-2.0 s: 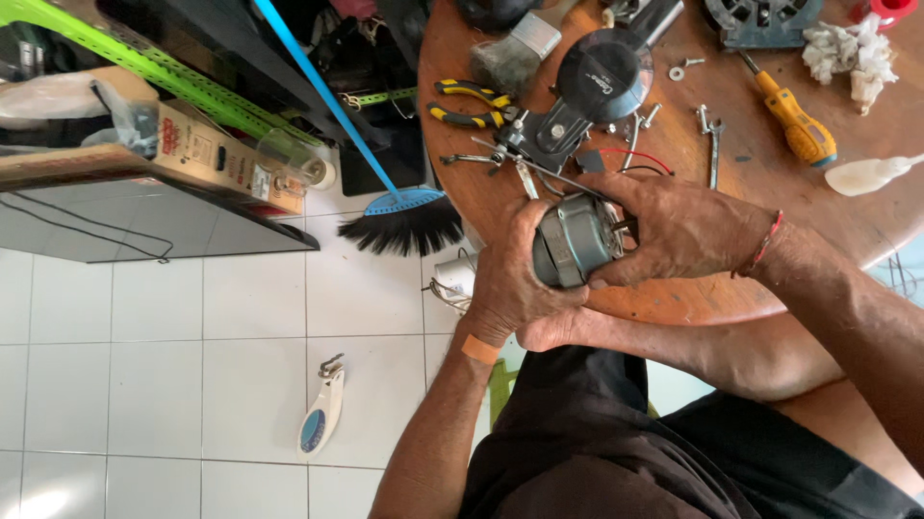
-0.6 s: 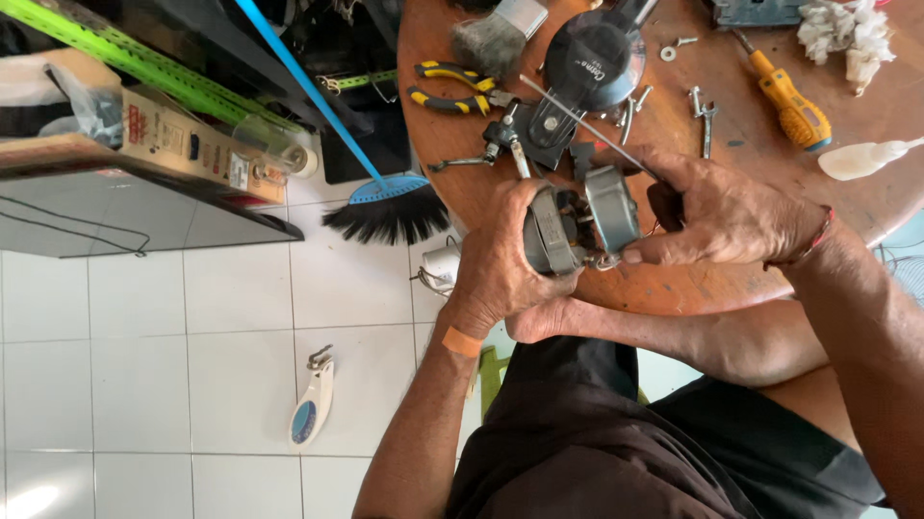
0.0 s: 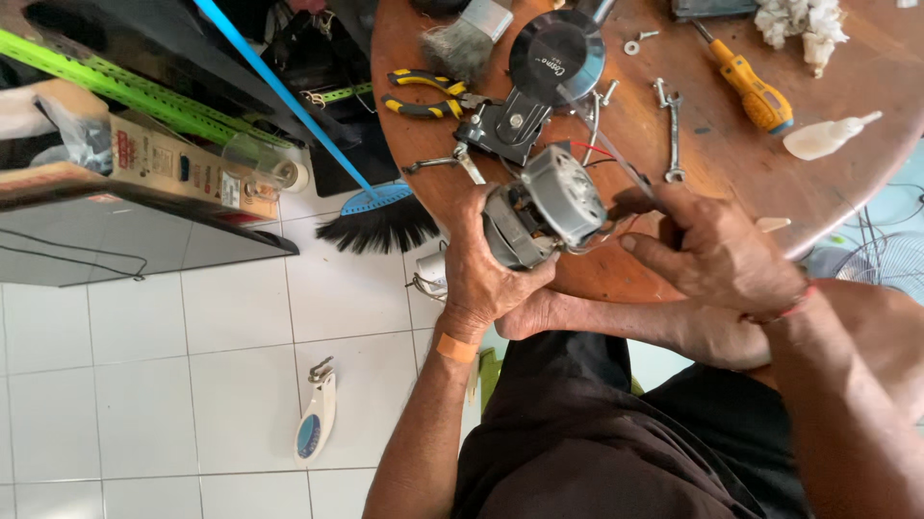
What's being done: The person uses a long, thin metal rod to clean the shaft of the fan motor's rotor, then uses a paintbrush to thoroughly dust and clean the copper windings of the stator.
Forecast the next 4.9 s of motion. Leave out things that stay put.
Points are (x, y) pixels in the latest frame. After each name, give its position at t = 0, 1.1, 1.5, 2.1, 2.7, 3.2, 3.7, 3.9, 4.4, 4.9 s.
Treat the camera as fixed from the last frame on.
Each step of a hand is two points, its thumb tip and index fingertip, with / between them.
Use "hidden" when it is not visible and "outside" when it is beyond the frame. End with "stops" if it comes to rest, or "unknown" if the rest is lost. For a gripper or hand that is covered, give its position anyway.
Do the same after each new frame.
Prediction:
long thin screwdriver with clear handle: (615, 154) (653, 116) (762, 83) (690, 58) (735, 176) (683, 127) (720, 124) stops
round perforated metal motor end cover: (564, 195) (589, 199) (665, 143) (661, 105) stops
square stator with copper windings: (517, 226) (545, 239) (534, 235) (523, 234) (532, 234) (532, 236) (539, 235) stops
rotor and shaft in grey motor housing: (498, 238) (524, 251) (509, 259) (489, 254) (497, 253) (491, 237) (502, 235) stops
left hand: (553, 257)/(495, 190) (580, 266)/(526, 198) (563, 270)/(493, 214) (553, 265)/(470, 231) (565, 264)/(479, 234) (579, 265)/(496, 245) (576, 272)/(517, 247) (579, 274)/(518, 249) (580, 280)/(502, 242) (561, 278)/(497, 238)
right hand: (626, 239)/(614, 202) (590, 245)/(604, 166) (664, 181)/(686, 114) (647, 140)/(705, 96) (730, 258)/(737, 207) (680, 199)/(678, 166) (589, 269)/(589, 239) (590, 264)/(589, 242) (667, 234)/(665, 221) (549, 306)/(603, 162)

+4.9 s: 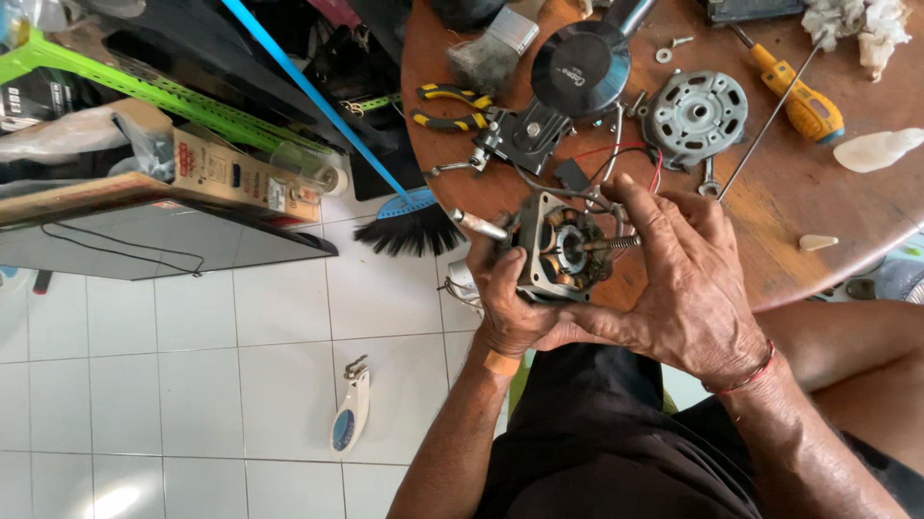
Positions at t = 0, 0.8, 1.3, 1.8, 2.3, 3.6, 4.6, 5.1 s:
square stator with copper windings: (562, 248) (569, 234) (624, 207) (604, 263) (629, 252) (601, 247) stops
rotor and shaft in grey motor housing: (521, 248) (538, 240) (508, 238) (483, 232) (501, 184) stops
wooden-handled paintbrush: (513, 30) (513, 30) (513, 30) (513, 30) (513, 30) (502, 28) (665, 229) (778, 368)
left hand: (582, 293)/(516, 254) (590, 277)/(534, 219) (539, 272)/(474, 205) (504, 270)/(460, 187) (511, 209)/(512, 130) (544, 226)/(618, 198) (542, 203)/(609, 197) (544, 217)/(622, 196)
right hand: (565, 324)/(621, 181) (572, 298)/(613, 181) (622, 268)/(663, 156) (588, 309)/(603, 209) (611, 303)/(647, 212) (544, 2)/(530, 6) unknown

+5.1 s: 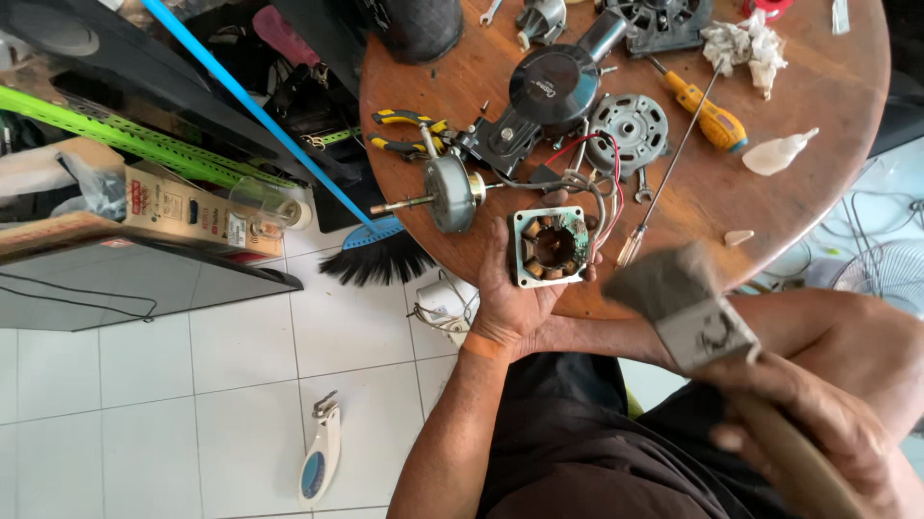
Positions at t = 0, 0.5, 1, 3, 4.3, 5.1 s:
square stator with copper windings: (552, 247) (544, 250) (557, 243) (579, 229) (556, 229) (559, 219)
wooden-handled paintbrush: (710, 340) (715, 360) (678, 332) hidden (681, 201) (613, 304)
left hand: (498, 220)/(565, 198) (497, 224)/(559, 200) (551, 253)/(563, 200) (514, 204)/(574, 175) (502, 206)/(555, 175) (502, 213)/(548, 183)
right hand: (724, 442)/(715, 364) (682, 360)/(682, 330) (640, 339)/(662, 331) unknown

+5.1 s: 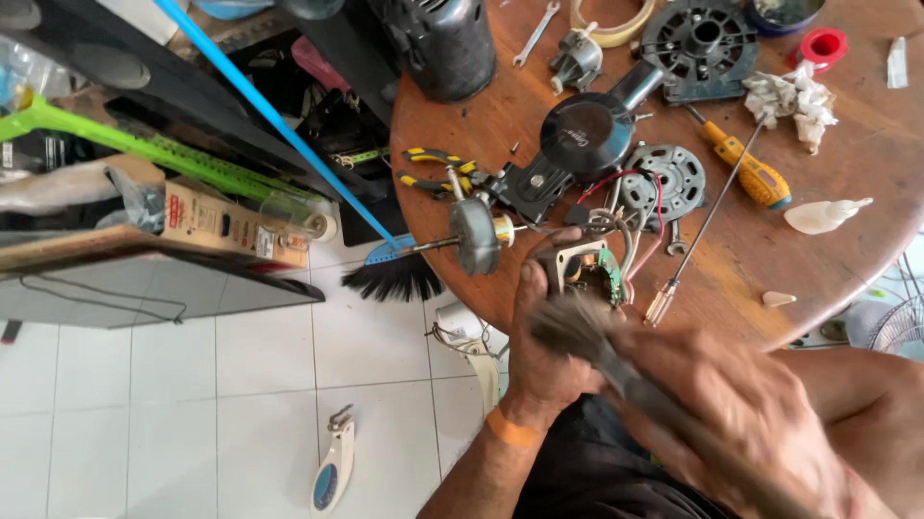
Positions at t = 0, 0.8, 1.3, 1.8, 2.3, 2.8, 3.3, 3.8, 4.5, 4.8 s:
square stator with copper windings: (586, 277) (574, 279) (550, 293) (546, 294) (585, 294) (608, 304) (586, 298) (581, 284) (601, 287) (599, 289)
wooden-handled paintbrush: (642, 386) (823, 359) (724, 331) (704, 344) (788, 366) (735, 435) (765, 374) (677, 435) (662, 420) (685, 426)
left hand: (528, 269)/(576, 237) (513, 251)/(572, 231) (498, 260)/(555, 258) (501, 259)/(555, 254) (519, 268)/(577, 257) (534, 284)/(591, 272) (522, 277)/(607, 290) (509, 284)/(570, 257) (524, 297)/(611, 290) (527, 298)/(585, 268)
right hand: (631, 391)/(629, 328) (772, 348)/(804, 322) (717, 381)/(683, 319) (697, 378)/(708, 333) (760, 366)/(767, 343) (700, 438)/(737, 410) (717, 368)/(753, 345) (699, 453)/(681, 395) (648, 442)/(663, 385) (711, 431)/(676, 393)

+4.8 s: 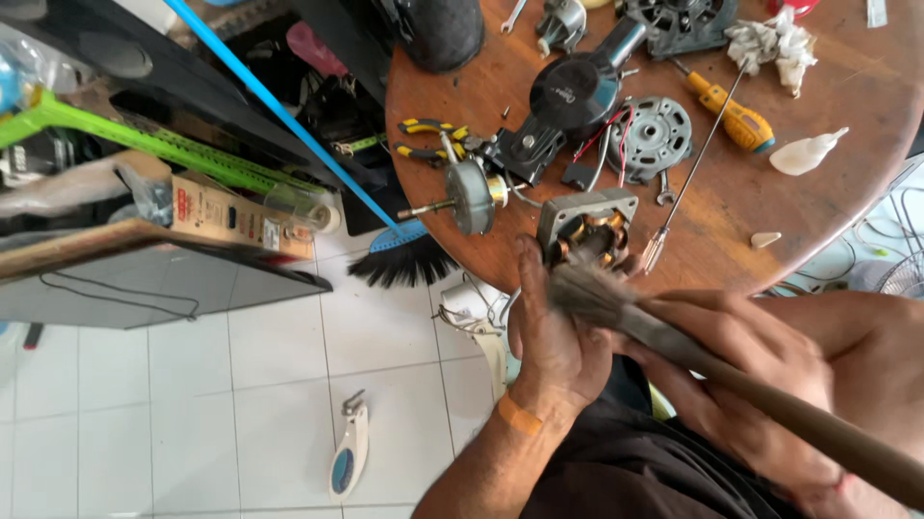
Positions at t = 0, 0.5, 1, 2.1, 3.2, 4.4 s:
square stator with copper windings: (588, 232) (598, 247) (578, 288) (565, 281) (569, 282) (556, 280)
wooden-handled paintbrush: (667, 339) (768, 260) (730, 298) (739, 331) (585, 333) (700, 312)
left hand: (519, 243)/(574, 215) (537, 255)/(588, 233) (543, 264)/(561, 247) (503, 283)/(535, 239) (494, 285)/(532, 244) (489, 279)/(528, 243)
right hand: (690, 337)/(659, 311) (695, 271)/(740, 270) (716, 308)/(719, 280) (683, 348)/(667, 289) (600, 375)/(571, 290) (667, 330)/(652, 279)

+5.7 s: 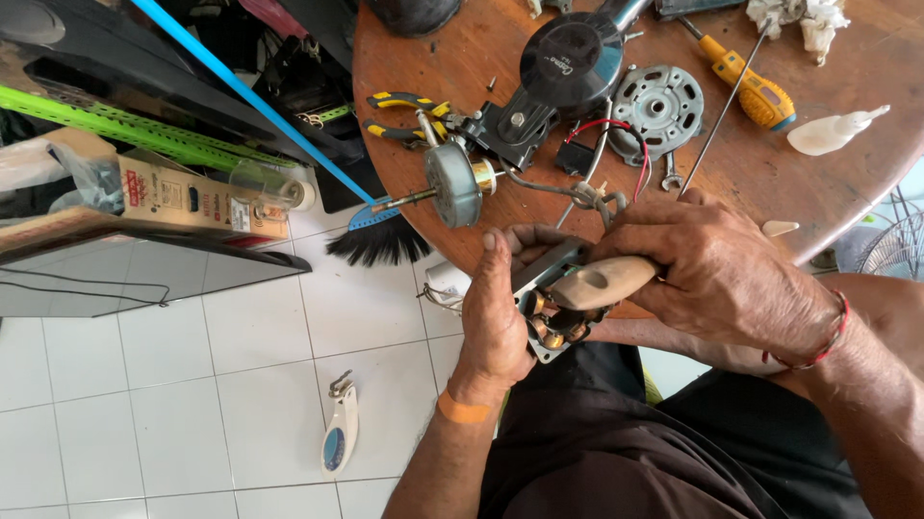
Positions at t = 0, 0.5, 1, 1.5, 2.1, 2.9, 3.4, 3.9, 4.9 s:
square stator with copper windings: (556, 306) (562, 306) (567, 304) (558, 297) (558, 298) (550, 286) (545, 283) (577, 286) (590, 290)
wooden-handled paintbrush: (606, 281) (594, 287) (625, 262) (801, 257) (760, 274) (721, 376) (653, 503) (715, 368) hidden
left hand: (490, 236)/(565, 243) (488, 229)/(568, 243) (485, 232)/(562, 245) (475, 259)/(551, 242) (496, 337)/(535, 244) (432, 259)/(516, 226) (427, 250)/(514, 232) (485, 273)/(543, 227) (474, 237)/(558, 209)
right hand: (603, 277)/(591, 269) (597, 275)/(588, 263) (605, 280)/(604, 243) (698, 316)/(764, 202) (699, 277)/(691, 235) (740, 438)/(706, 372) outside (696, 429)/(674, 355) unknown

